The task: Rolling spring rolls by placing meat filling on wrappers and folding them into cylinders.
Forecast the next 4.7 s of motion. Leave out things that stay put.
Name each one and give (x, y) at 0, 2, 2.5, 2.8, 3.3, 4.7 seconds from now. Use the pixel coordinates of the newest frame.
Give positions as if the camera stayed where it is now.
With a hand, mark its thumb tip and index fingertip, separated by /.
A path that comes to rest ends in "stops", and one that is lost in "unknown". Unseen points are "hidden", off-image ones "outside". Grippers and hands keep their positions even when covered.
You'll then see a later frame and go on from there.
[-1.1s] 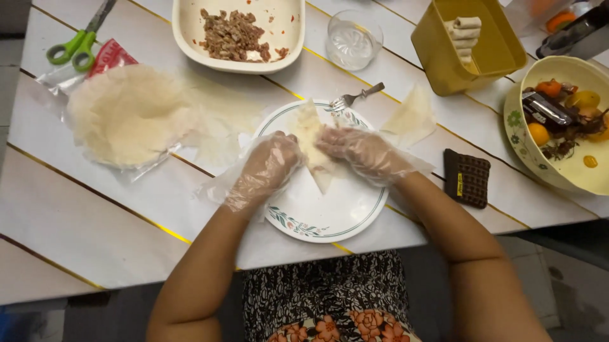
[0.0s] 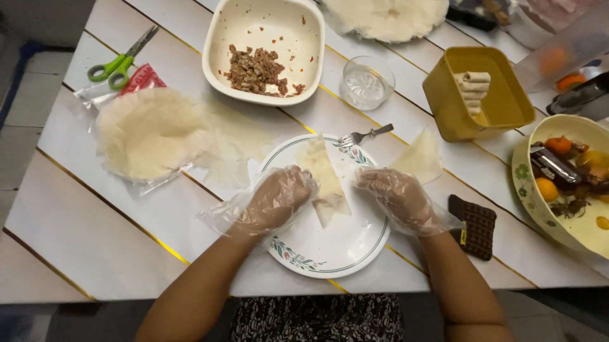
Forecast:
left hand: (300, 185)/(298, 192) (297, 181)/(292, 186) (313, 204)/(309, 204) (321, 211)/(318, 209) (328, 208)/(321, 199) (323, 198)/(318, 194)
right hand: (377, 190)/(364, 175) (369, 197)/(347, 176) (365, 206)/(331, 191) (353, 208)/(333, 199) (343, 204)/(338, 200) (330, 205)/(327, 200)

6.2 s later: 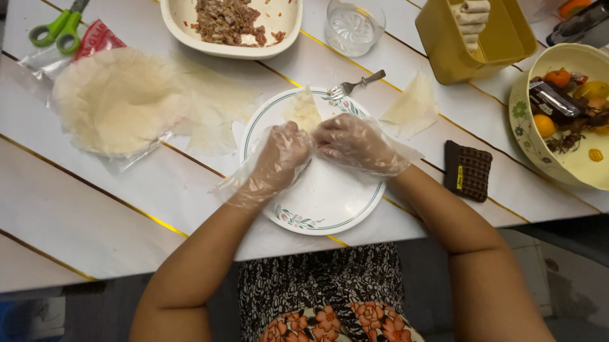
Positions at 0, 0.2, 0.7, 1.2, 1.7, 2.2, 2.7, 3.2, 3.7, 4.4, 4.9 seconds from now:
spring roll wrapper with meat filling: (306, 116) (309, 118) (307, 118) (309, 122) (308, 122) (307, 119) (305, 113) (307, 120) (305, 129) (303, 133) (303, 127)
left hand: (305, 149)/(300, 151) (304, 147)/(299, 149) (310, 149)/(300, 149) (295, 133)/(293, 143) (304, 142)/(298, 148) (303, 142)/(297, 148) (301, 141)/(292, 146) (303, 151)/(296, 149) (301, 153)/(295, 151) (298, 148)/(295, 144) (299, 139)/(290, 143)
right hand: (317, 149)/(310, 143) (319, 147)/(312, 141) (322, 150)/(317, 146) (320, 144)/(312, 134) (325, 144)/(320, 136) (315, 143)/(314, 139) (312, 135)/(310, 128) (319, 142)/(315, 134) (313, 151)/(310, 145) (310, 149)/(308, 140) (318, 127)/(312, 127)

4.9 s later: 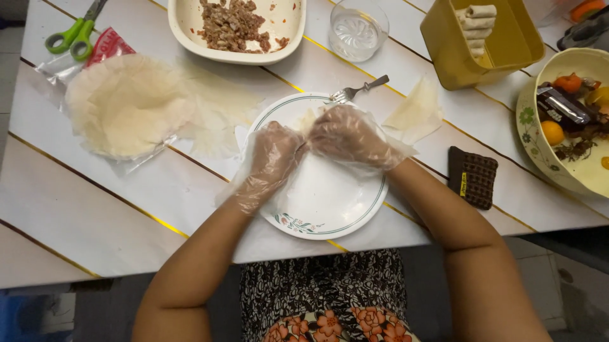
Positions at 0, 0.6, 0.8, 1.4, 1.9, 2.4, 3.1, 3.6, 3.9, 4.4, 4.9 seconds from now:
spring roll wrapper with meat filling: (305, 130) (307, 127) (305, 126) (311, 140) (313, 134) (317, 135) (322, 136) (323, 136) (322, 136) (323, 138) (333, 131)
left hand: (300, 142)/(292, 146) (303, 147)/(294, 151) (303, 144)/(294, 151) (311, 145)/(302, 149) (307, 136)/(308, 128) (316, 139)/(316, 123) (323, 143)/(322, 127) (330, 145)/(326, 125) (329, 142)/(326, 127) (328, 145)/(323, 132) (327, 141)/(317, 124)
right hand: (321, 130)/(316, 130) (306, 140)/(305, 135) (307, 132)/(308, 129) (320, 146)/(315, 137) (317, 137)/(313, 129) (323, 141)/(319, 130) (326, 146)/(323, 126) (326, 145)/(322, 125) (327, 145)/(325, 127) (342, 144)/(344, 119) (341, 138)/(340, 125)

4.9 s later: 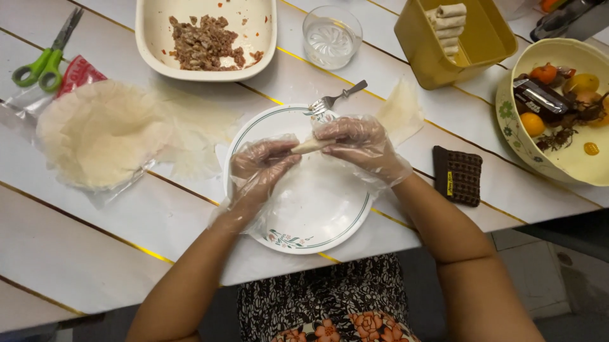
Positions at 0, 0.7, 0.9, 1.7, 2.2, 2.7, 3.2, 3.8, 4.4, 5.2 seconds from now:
spring roll wrapper with meat filling: (312, 145) (305, 153) (307, 154) (306, 148) (307, 154) (301, 158) (302, 159) (305, 153) (308, 149) outside
left hand: (307, 157)/(296, 139) (308, 162)/(302, 145) (304, 158)/(309, 150) (307, 160)/(297, 135) (306, 161)/(298, 146) (308, 164)/(298, 151) (314, 168)/(305, 149) (304, 163)/(298, 145) (294, 165)/(287, 142) (205, 148)/(199, 128)
right hand: (321, 152)/(319, 139) (319, 160)/(317, 148) (320, 161)/(317, 148) (319, 153)/(320, 143) (316, 163)/(312, 146) (316, 164)/(311, 156) (315, 165)/(311, 152) (315, 163)/(310, 141) (319, 159)/(314, 141) outside

